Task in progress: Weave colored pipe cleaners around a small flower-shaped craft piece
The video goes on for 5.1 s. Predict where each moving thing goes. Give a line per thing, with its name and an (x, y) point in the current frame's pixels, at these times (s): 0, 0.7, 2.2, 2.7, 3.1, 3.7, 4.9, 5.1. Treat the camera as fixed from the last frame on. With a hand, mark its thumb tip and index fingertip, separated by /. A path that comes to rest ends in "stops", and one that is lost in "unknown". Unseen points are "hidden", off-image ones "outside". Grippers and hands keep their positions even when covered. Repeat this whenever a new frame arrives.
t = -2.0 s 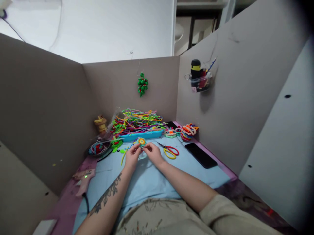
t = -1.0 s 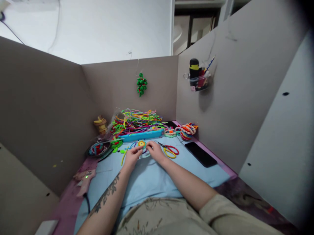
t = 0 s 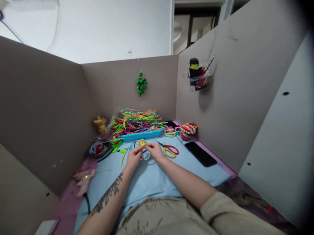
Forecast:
left hand: (144, 150)/(144, 146) (140, 148)/(138, 142) (143, 150)/(143, 143) (142, 150)/(143, 144) (143, 151)/(144, 145) (144, 151)/(144, 146) (144, 149)/(140, 147) (141, 148)/(138, 146)
right hand: (146, 146)/(146, 148) (145, 146)/(143, 147) (146, 144)/(146, 145) (147, 144)/(148, 147) (147, 144)/(147, 145) (147, 144)/(147, 145) (148, 143)/(150, 146) (152, 141)/(152, 138)

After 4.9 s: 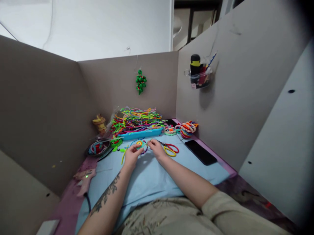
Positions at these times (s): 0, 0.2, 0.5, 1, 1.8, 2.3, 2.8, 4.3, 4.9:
flower-shaped woven pipe cleaner craft: (139, 144) (137, 143) (138, 144) (145, 148) (139, 144) (137, 143) (140, 145) (142, 146) (138, 144)
right hand: (149, 142)/(150, 146) (152, 141)/(153, 138) (153, 142)/(151, 141) (148, 147)/(149, 147) (146, 146)/(147, 145) (144, 150)/(143, 153) (147, 146)/(148, 145) (147, 146)/(147, 148) (145, 148)/(144, 147)

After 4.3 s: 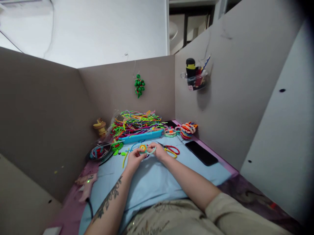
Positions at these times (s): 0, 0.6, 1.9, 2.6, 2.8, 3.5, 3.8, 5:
flower-shaped woven pipe cleaner craft: (143, 148) (138, 147) (144, 149) (145, 149) (147, 144) (140, 146) stops
left hand: (147, 154)/(144, 152) (143, 151)/(140, 149) (147, 155)/(144, 154) (146, 155)/(144, 153) (144, 152)/(143, 149) (142, 150)/(141, 147) (144, 151)/(143, 148) (142, 150)/(140, 147)
right hand: (147, 148)/(148, 151) (145, 150)/(145, 149) (149, 146)/(148, 146) (149, 146)/(152, 150) (151, 143)/(153, 147) (145, 149)/(147, 152) (147, 147)/(147, 146) (147, 148)/(148, 144)

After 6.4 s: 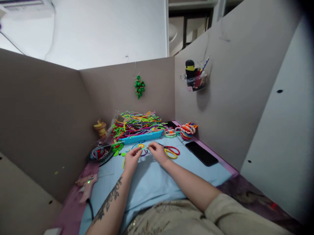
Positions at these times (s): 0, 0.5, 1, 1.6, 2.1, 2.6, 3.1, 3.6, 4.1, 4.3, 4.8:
right hand: (149, 148)/(148, 148) (145, 152)/(144, 151) (145, 150)/(146, 149) (145, 150)/(143, 154) (146, 150)/(146, 151) (145, 149)/(147, 150) (146, 150)/(148, 152) (144, 152)/(144, 153) (152, 144)/(151, 142) (148, 146)/(148, 145) (148, 146)/(150, 147)

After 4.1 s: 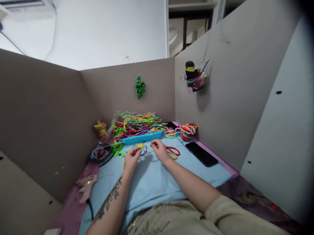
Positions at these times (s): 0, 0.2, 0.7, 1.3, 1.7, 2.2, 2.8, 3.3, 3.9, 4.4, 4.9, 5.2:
flower-shaped woven pipe cleaner craft: (140, 146) (139, 145) (144, 147) (147, 143) (144, 146) (143, 147) (145, 146) (145, 146) (142, 144) (142, 145) (144, 146) (145, 147)
right hand: (153, 144)/(152, 143) (148, 147)/(149, 145) (149, 147)/(150, 147) (149, 146)/(153, 148) (147, 149)/(149, 150) (145, 150)/(146, 152) (147, 148)/(149, 150) (147, 149)/(149, 150) (151, 146)/(150, 145) (148, 149)/(146, 148) (148, 148)/(148, 150) (147, 148)/(150, 152)

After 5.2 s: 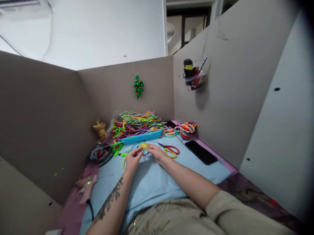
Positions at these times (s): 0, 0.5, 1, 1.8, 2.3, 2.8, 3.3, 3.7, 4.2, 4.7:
right hand: (147, 148)/(149, 152) (143, 154)/(146, 143) (147, 147)/(147, 147) (148, 147)/(148, 148) (148, 148)/(148, 148) (148, 149)/(148, 150) (150, 148)/(148, 146) (150, 146)/(152, 139) (147, 147)/(149, 150) (149, 144)/(151, 147)

